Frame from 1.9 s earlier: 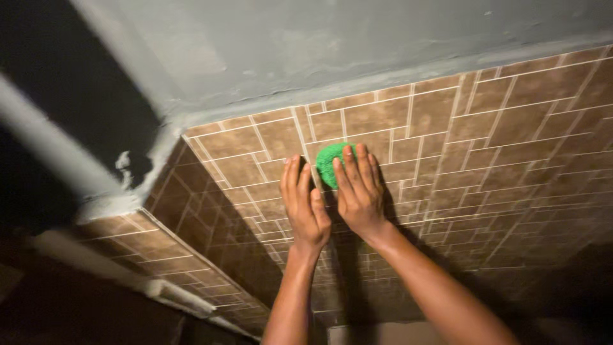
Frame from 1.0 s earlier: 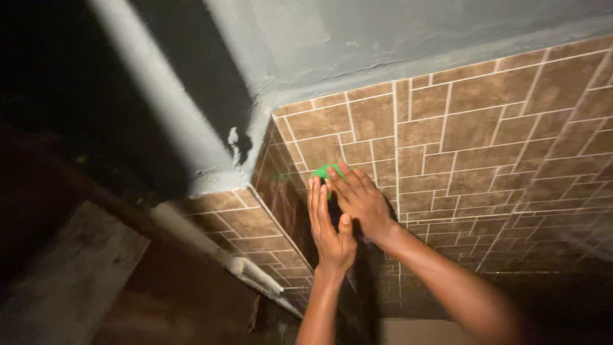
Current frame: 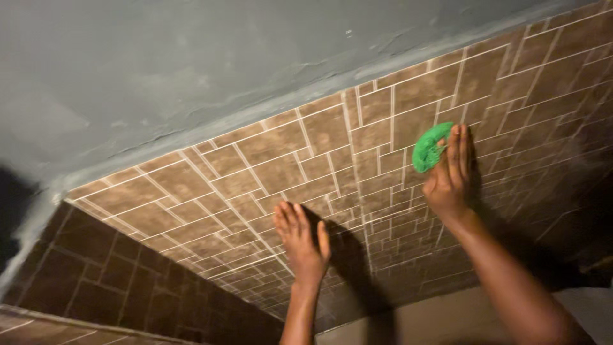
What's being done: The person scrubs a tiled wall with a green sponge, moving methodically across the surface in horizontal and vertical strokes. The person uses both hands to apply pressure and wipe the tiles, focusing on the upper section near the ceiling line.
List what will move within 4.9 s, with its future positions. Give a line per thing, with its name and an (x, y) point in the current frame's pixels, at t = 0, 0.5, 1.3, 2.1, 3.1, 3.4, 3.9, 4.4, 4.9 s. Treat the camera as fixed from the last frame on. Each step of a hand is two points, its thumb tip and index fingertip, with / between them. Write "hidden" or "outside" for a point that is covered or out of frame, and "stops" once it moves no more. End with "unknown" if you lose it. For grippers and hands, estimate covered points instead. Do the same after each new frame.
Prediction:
green mesh sponge: (434, 147) (602, 100) (437, 175) (239, 239) (258, 261) (329, 236) (445, 198) (562, 162) outside
left hand: (321, 222)/(296, 203) (318, 220)/(299, 202) (319, 228)/(298, 206) (229, 288)/(214, 269) (242, 301)/(229, 284) (309, 271)/(292, 252) (373, 240)/(343, 220) (375, 235)/(342, 219) (378, 234)/(341, 219)
right hand: (440, 165)/(444, 136) (594, 122)/outside (432, 189)/(440, 171) (244, 252)/(240, 233) (270, 272)/(255, 258) (340, 246)/(328, 230) (444, 214)/(450, 189) (546, 182)/(572, 153) outside

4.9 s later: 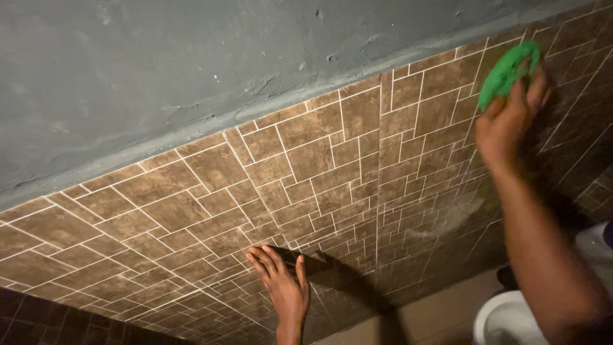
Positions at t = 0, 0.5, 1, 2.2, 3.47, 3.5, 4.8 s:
green mesh sponge: (508, 74) (510, 29) (481, 39) (91, 184) (35, 261) (48, 255) (442, 83)
left hand: (300, 256)/(263, 245) (295, 253)/(260, 238) (267, 229)/(230, 210) (140, 305)/(99, 289) (99, 334)/(60, 321) (104, 331)/(66, 317) (271, 222)/(234, 203)
right hand: (500, 102)/(521, 63) (496, 53)/(522, 21) (480, 54)/(492, 27) (100, 211)/(81, 176) (59, 280)/(13, 266) (72, 273)/(29, 258) (431, 107)/(447, 77)

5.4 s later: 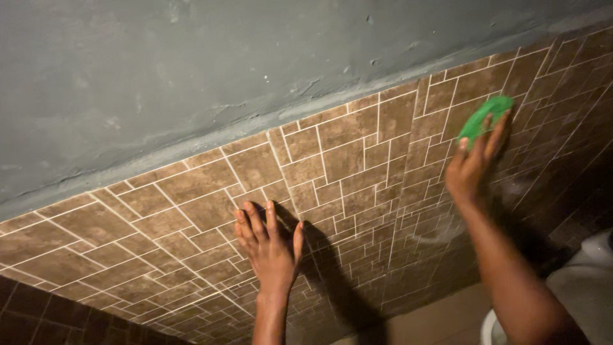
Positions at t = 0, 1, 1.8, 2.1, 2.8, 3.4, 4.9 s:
green mesh sponge: (485, 119) (185, 237) (114, 283) (191, 256) (378, 179) (504, 147) (171, 308)
left hand: (301, 224)/(268, 203) (170, 315)/(122, 298) outside (202, 323)/(155, 306) (298, 254)/(265, 236) (299, 248)/(266, 234) outside
right hand: (465, 138)/(489, 111) (189, 258)/(172, 239) (128, 304)/(96, 288) (204, 272)/(179, 258) (377, 195)/(379, 175) (483, 163)/(505, 140) (190, 325)/(160, 311)

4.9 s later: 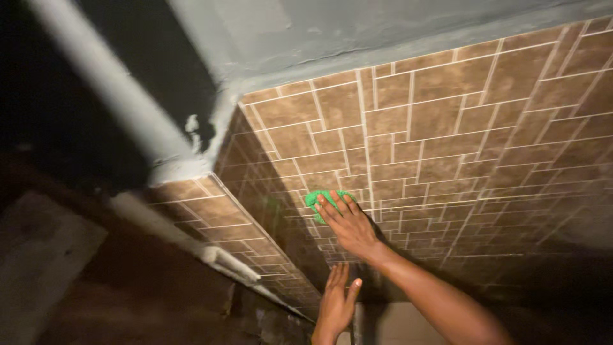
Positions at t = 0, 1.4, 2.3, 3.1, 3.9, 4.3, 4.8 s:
green mesh sponge: (326, 203) (262, 95) (340, 75) outside outside outside (498, 79)
left hand: (357, 280)/(344, 263) (296, 130)/(258, 95) (369, 93)/(357, 63) outside outside outside (500, 111)/(538, 68)
right hand: (338, 222)/(319, 203) (292, 129)/(279, 96) (563, 44)/(589, 4) outside outside outside (596, 107)/outside

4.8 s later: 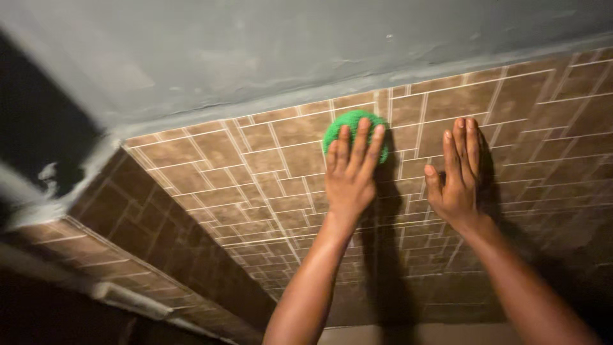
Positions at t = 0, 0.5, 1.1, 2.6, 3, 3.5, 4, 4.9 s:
green mesh sponge: (354, 135) (205, 160) (235, 191) outside (587, 261) (447, 264) (378, 272) (349, 279)
left hand: (363, 162)/(380, 128) (234, 174)/(220, 149) (272, 195)/(244, 180) outside (584, 247)/(599, 234) (429, 260)/(429, 234) (373, 260)/(377, 253) (330, 262)/(337, 248)
right hand: (429, 165)/(449, 130) (365, 183)/(380, 150) (360, 189)/(372, 155) outside outside/(610, 268) (449, 276)/(466, 255) (393, 274)/(395, 257) (369, 280)/(368, 274)

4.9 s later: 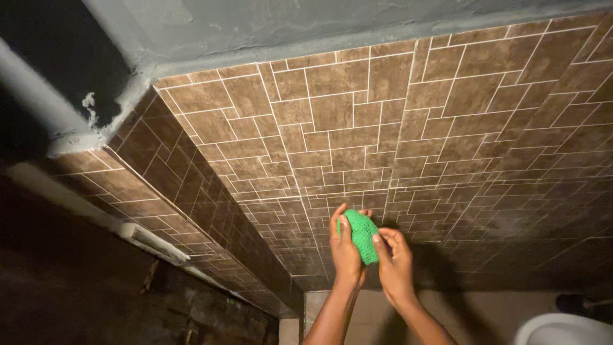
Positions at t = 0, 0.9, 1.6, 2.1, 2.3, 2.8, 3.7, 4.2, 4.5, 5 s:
green mesh sponge: (359, 236) (201, 141) (171, 78) (240, 77) (287, 71) (412, 58) outside (600, 73) (473, 85) (319, 102)
left hand: (343, 217)/(349, 206) (199, 143)/(178, 123) (192, 85)/(161, 61) (261, 87)/(239, 61) (312, 84)/(294, 55) (436, 60)/(445, 20) outside outside (498, 105)/(525, 66) (343, 123)/(341, 88)
right hand: (378, 237)/(377, 233) (364, 207)/(366, 198) (392, 87)/(417, 40) (376, 95)/(408, 44) (369, 97)/(399, 45) (514, 54)/(550, 4) outside outside (532, 112)/(551, 77) (403, 137)/(414, 104)

